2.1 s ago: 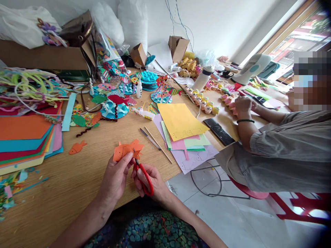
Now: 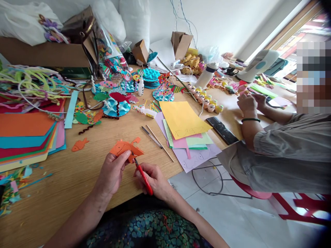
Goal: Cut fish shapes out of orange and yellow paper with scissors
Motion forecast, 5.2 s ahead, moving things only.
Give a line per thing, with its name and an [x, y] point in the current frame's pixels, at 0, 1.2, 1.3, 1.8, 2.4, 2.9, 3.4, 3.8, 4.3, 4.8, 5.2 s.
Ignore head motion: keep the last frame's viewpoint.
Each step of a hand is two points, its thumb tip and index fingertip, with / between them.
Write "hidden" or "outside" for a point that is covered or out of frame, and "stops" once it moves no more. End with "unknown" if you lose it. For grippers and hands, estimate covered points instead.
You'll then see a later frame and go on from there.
large orange paper fish cutout: [126, 151] [128, 151] [129, 151] [134, 151] [135, 153] [134, 153] [132, 155] [130, 157] [126, 151] stops
left hand: [133, 151]/[131, 153] [132, 148]/[127, 147] [133, 149]/[128, 148] [137, 153]/[136, 150] [136, 152]/[134, 155] [135, 151]/[134, 154] [133, 152]/[131, 156] [132, 152]/[131, 156] [132, 152]/[129, 157] [132, 154]/[129, 154] [132, 153]/[129, 157]
right hand: [133, 172]/[139, 180] [133, 171]/[134, 179] [135, 169]/[133, 178] [141, 167]/[134, 176] [139, 167]/[133, 176] [138, 168]/[136, 178] [138, 170]/[138, 180] [136, 173]/[140, 181] [132, 168]/[130, 177] [134, 169]/[131, 178] [136, 169]/[132, 178]

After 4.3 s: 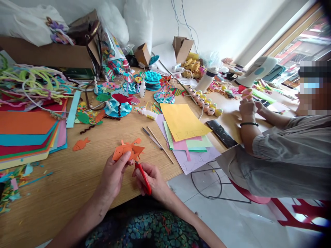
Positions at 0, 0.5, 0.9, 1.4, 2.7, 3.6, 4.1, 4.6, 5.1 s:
left hand: [133, 153]/[130, 157] [133, 154]/[131, 154] [133, 154]/[130, 158] [135, 153]/[132, 155] [134, 154]/[131, 155] [138, 157]/[136, 156] [139, 156]/[137, 156] stops
right hand: [133, 169]/[131, 178] [135, 170]/[131, 178] [137, 169]/[132, 179] [140, 170]/[133, 180] [139, 173]/[139, 183] [140, 171]/[139, 180] stops

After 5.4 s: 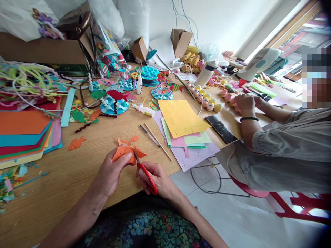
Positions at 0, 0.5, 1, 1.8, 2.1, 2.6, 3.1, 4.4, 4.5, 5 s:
large orange paper fish cutout: [126, 153] [125, 154] [124, 154] [125, 155] [125, 155] [127, 155] [128, 154] [125, 158] stops
right hand: [138, 169]/[137, 178] [138, 170]/[138, 180] [136, 172]/[137, 181] [138, 171]/[138, 181] [137, 172]/[137, 181] [138, 171]/[137, 179] [138, 169]/[139, 179] [137, 175]/[141, 184] stops

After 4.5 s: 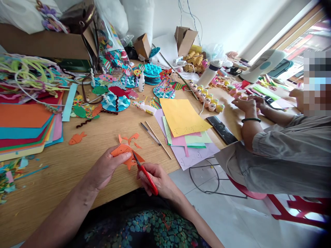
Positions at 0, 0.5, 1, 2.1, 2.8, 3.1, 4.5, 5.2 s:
red-handled scissors: [146, 175] [145, 176] [146, 177] [139, 178] [140, 179] [141, 178] [144, 176] [145, 176]
large orange paper fish cutout: [126, 154] [125, 156] [125, 157] [116, 158] [118, 159] [119, 158] [126, 157] [126, 157]
left hand: [133, 154]/[131, 157] [132, 155]/[133, 156] [131, 157]/[132, 159] [124, 157]/[125, 158] [125, 158]/[126, 160] [127, 157]/[127, 160] [133, 154]/[133, 156] [134, 153]/[135, 157]
right hand: [138, 171]/[140, 181] [137, 172]/[140, 181] [138, 174]/[143, 185] [130, 174]/[137, 185] [131, 175]/[141, 186] [132, 174]/[141, 186] [137, 172]/[140, 181] [137, 171]/[141, 182]

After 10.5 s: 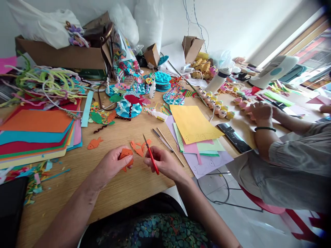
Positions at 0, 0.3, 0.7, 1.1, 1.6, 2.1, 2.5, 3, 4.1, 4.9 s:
red-handled scissors: [151, 155] [136, 151] [144, 141] [142, 141] [143, 143] [139, 171] [140, 174] [141, 172] [143, 173] [145, 174]
large orange paper fish cutout: [126, 158] [124, 162] [121, 148] [117, 150] [120, 150] [107, 149] [112, 149] [114, 148] [118, 149] [120, 150]
left hand: [135, 157]/[131, 161] [136, 164]/[131, 165] [121, 154]/[124, 154] [125, 150]/[125, 155] [128, 152]/[129, 155] [122, 150]/[122, 151] [127, 150]/[127, 150] [129, 151]/[129, 151] [132, 152]/[132, 152] [134, 153]/[135, 155]
right hand: [141, 159]/[147, 160] [131, 158]/[136, 155] [130, 145]/[138, 142] [128, 145]/[135, 142] [130, 147]/[136, 144] [130, 166]/[135, 175] [129, 168]/[138, 179] [132, 168]/[139, 178] [134, 171]/[141, 179] [137, 171]/[141, 179]

